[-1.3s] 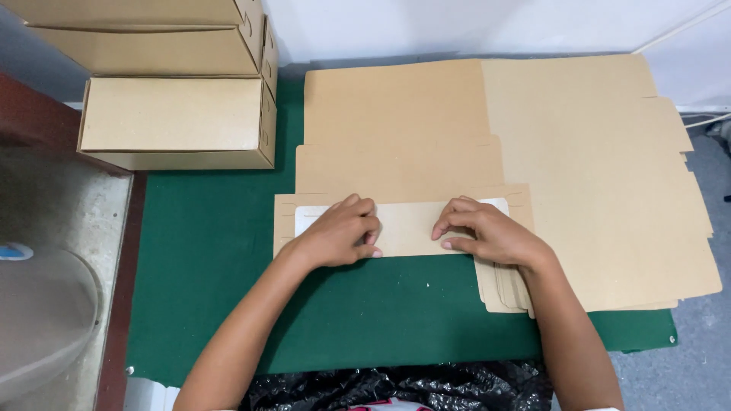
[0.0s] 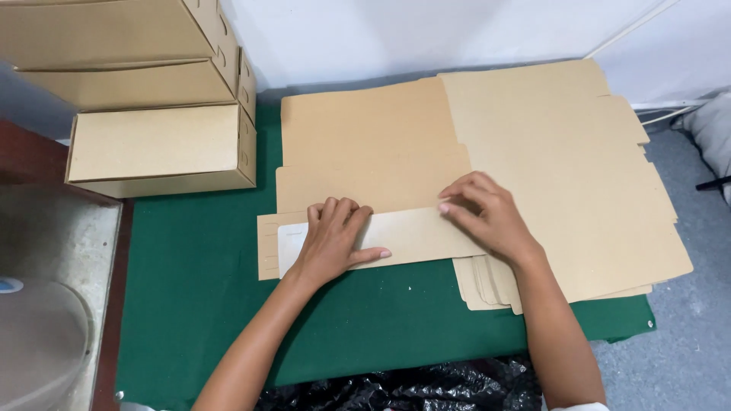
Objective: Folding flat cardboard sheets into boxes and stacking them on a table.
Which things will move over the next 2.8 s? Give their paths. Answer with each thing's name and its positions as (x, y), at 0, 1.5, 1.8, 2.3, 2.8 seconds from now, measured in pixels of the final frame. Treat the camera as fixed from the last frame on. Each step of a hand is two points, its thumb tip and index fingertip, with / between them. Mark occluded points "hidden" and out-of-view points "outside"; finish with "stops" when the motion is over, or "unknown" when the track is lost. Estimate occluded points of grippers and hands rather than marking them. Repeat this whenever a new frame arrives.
flat brown cardboard box blank: (376, 191) (384, 211) (383, 212) (382, 213) (387, 230)
left hand: (386, 256)/(367, 217) (375, 298)/(378, 296) (346, 324)/(361, 280) (294, 309)/(311, 280) (307, 345)/(322, 314)
right hand: (440, 214)/(440, 203) (483, 198)/(486, 183) (473, 205)/(476, 187) (479, 249)/(457, 222) (531, 324)/(469, 272)

